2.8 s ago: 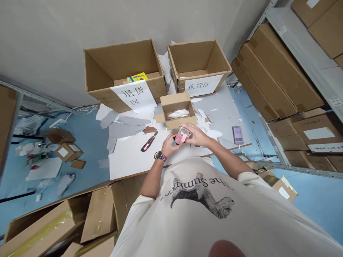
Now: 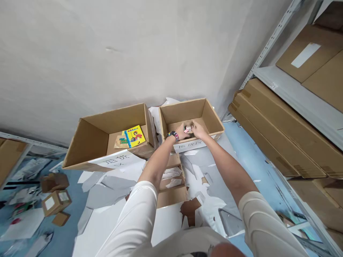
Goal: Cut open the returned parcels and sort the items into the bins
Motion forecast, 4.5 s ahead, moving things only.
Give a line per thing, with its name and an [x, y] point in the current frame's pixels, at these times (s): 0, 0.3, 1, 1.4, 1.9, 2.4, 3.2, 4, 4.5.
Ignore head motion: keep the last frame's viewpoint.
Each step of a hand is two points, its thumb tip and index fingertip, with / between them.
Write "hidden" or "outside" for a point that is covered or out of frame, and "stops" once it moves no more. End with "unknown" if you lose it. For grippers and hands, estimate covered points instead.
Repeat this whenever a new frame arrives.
small open box with white packing paper: [171, 178] [171, 178] [171, 183] [203, 205] outside hidden hidden hidden hidden
small taped parcel with white labels: hidden hidden hidden hidden hidden hidden outside outside [127, 191]
left hand: [193, 131]/[190, 120] [179, 135]/[178, 125] [156, 194]/[151, 191] [181, 209]/[176, 200] outside outside/[238, 237] outside outside [100, 244]/[103, 239]
right hand: [191, 127]/[189, 123] [190, 135]/[190, 133] [189, 188]/[188, 186] [229, 234]/[226, 221] outside outside outside outside/[38, 254] [129, 189]/[136, 176]

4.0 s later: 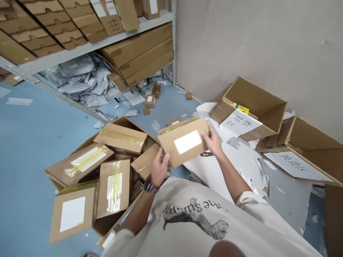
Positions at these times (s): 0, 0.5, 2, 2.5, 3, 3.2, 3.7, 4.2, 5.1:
small taped parcel with white labels: [183, 141] [222, 138] [222, 138] [222, 138] [222, 138] [224, 137] [227, 139] [229, 138] [238, 143]
large parcel with yellow tape: [114, 187] [114, 187] [95, 196] [129, 154] [184, 135] [189, 135] [190, 141] [189, 128] [206, 121]
left hand: [167, 155]/[167, 150] [211, 148]/[207, 147] [107, 219]/[97, 229] [116, 181]/[98, 170] [176, 151]/[165, 143] [182, 155]/[163, 141] [182, 158]/[165, 150] [184, 145]/[170, 139] [227, 144]/[220, 136]
right hand: [201, 132]/[203, 125] [228, 138]/[232, 136] [115, 163]/[116, 153] [169, 134]/[171, 124] [206, 127]/[206, 123] [212, 130]/[210, 125] [207, 144]/[207, 130] [210, 123]/[213, 115] [244, 150]/[244, 149]

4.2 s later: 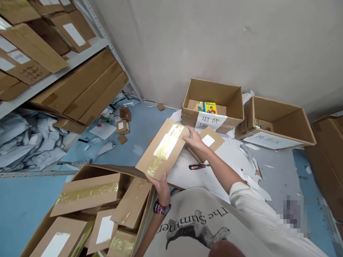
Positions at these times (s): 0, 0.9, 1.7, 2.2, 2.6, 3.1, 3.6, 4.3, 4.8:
small taped parcel with white labels: [206, 143] [216, 145] [256, 183] [261, 188] [255, 185] [262, 183] [266, 191] [264, 182] [241, 179]
large parcel with yellow tape: [163, 150] [181, 133] stops
left hand: [163, 171]/[149, 169] [208, 148]/[200, 141] [237, 176]/[229, 171] [225, 171]/[224, 170] [220, 172]/[218, 176] [226, 168]/[225, 168] [224, 171]/[225, 166] [226, 176]/[222, 171] [210, 172]/[208, 168]
right hand: [182, 136]/[183, 126] [226, 145]/[227, 143] [259, 178]/[254, 178] [264, 188]/[257, 180] [263, 186]/[259, 178] [274, 185]/[256, 180] [278, 186]/[260, 177] [269, 197]/[268, 181] [253, 184]/[246, 181]

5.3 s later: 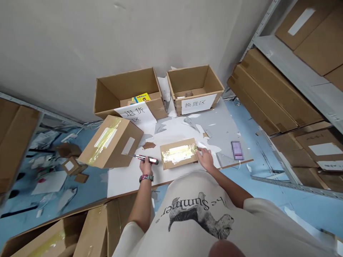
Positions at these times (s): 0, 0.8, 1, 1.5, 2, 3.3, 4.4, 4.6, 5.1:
red and black utility knife: [146, 158] [172, 154] [168, 155] [175, 152] [170, 153] [175, 154] [205, 148] stops
left hand: [149, 153]/[150, 155] [171, 163]/[163, 150] [171, 163]/[165, 151] [171, 164]/[164, 151] [168, 161]/[164, 150] [169, 161]/[165, 149] [182, 153]/[184, 141] [185, 150]/[189, 140] [186, 147]/[189, 142]
right hand: [196, 150]/[196, 150] [178, 156]/[169, 154] [175, 156]/[168, 154] [183, 154]/[178, 153] [177, 156]/[170, 154] [184, 154]/[178, 153] [210, 151]/[201, 146] [210, 149]/[202, 146] [211, 152]/[201, 147]

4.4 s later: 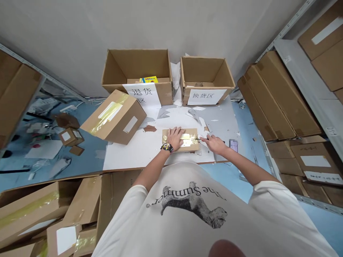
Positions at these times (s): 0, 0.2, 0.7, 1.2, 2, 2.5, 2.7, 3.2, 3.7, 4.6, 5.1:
red and black utility knife: [204, 139] [204, 139] [204, 140] [205, 140] [210, 131] [205, 143] [204, 141] [207, 143] [175, 145] [153, 146] [141, 147]
left hand: [181, 140]/[184, 130] [184, 139]/[190, 130] [186, 136]/[190, 132] [185, 136]/[188, 132] [186, 138]/[189, 133] [191, 153]/[190, 141] [191, 152]/[192, 141] [191, 150]/[192, 141] [178, 145]/[174, 137] unknown
right hand: [208, 143]/[201, 138] [209, 142]/[201, 138] [209, 145]/[200, 139] [210, 145]/[202, 140] [213, 138]/[209, 130] [207, 144]/[202, 142] [206, 142]/[201, 141] [209, 144]/[204, 143] [184, 144]/[179, 142] [172, 149]/[171, 143] [174, 142]/[172, 131]

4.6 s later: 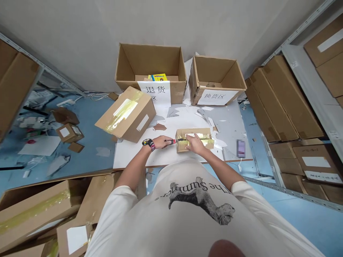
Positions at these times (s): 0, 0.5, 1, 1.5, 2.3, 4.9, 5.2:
red and black utility knife: [168, 145] [156, 145] [166, 143] [164, 135] [155, 145] stops
small taped parcel with white labels: [194, 140] [194, 140] [194, 140] [192, 140] [195, 127] [190, 146] [191, 144]
right hand: [185, 148]/[184, 142] [187, 141]/[184, 130] [187, 138]/[184, 131] [187, 133]/[186, 132] [211, 140]/[209, 132] [203, 136]/[200, 142] [207, 135]/[207, 132]

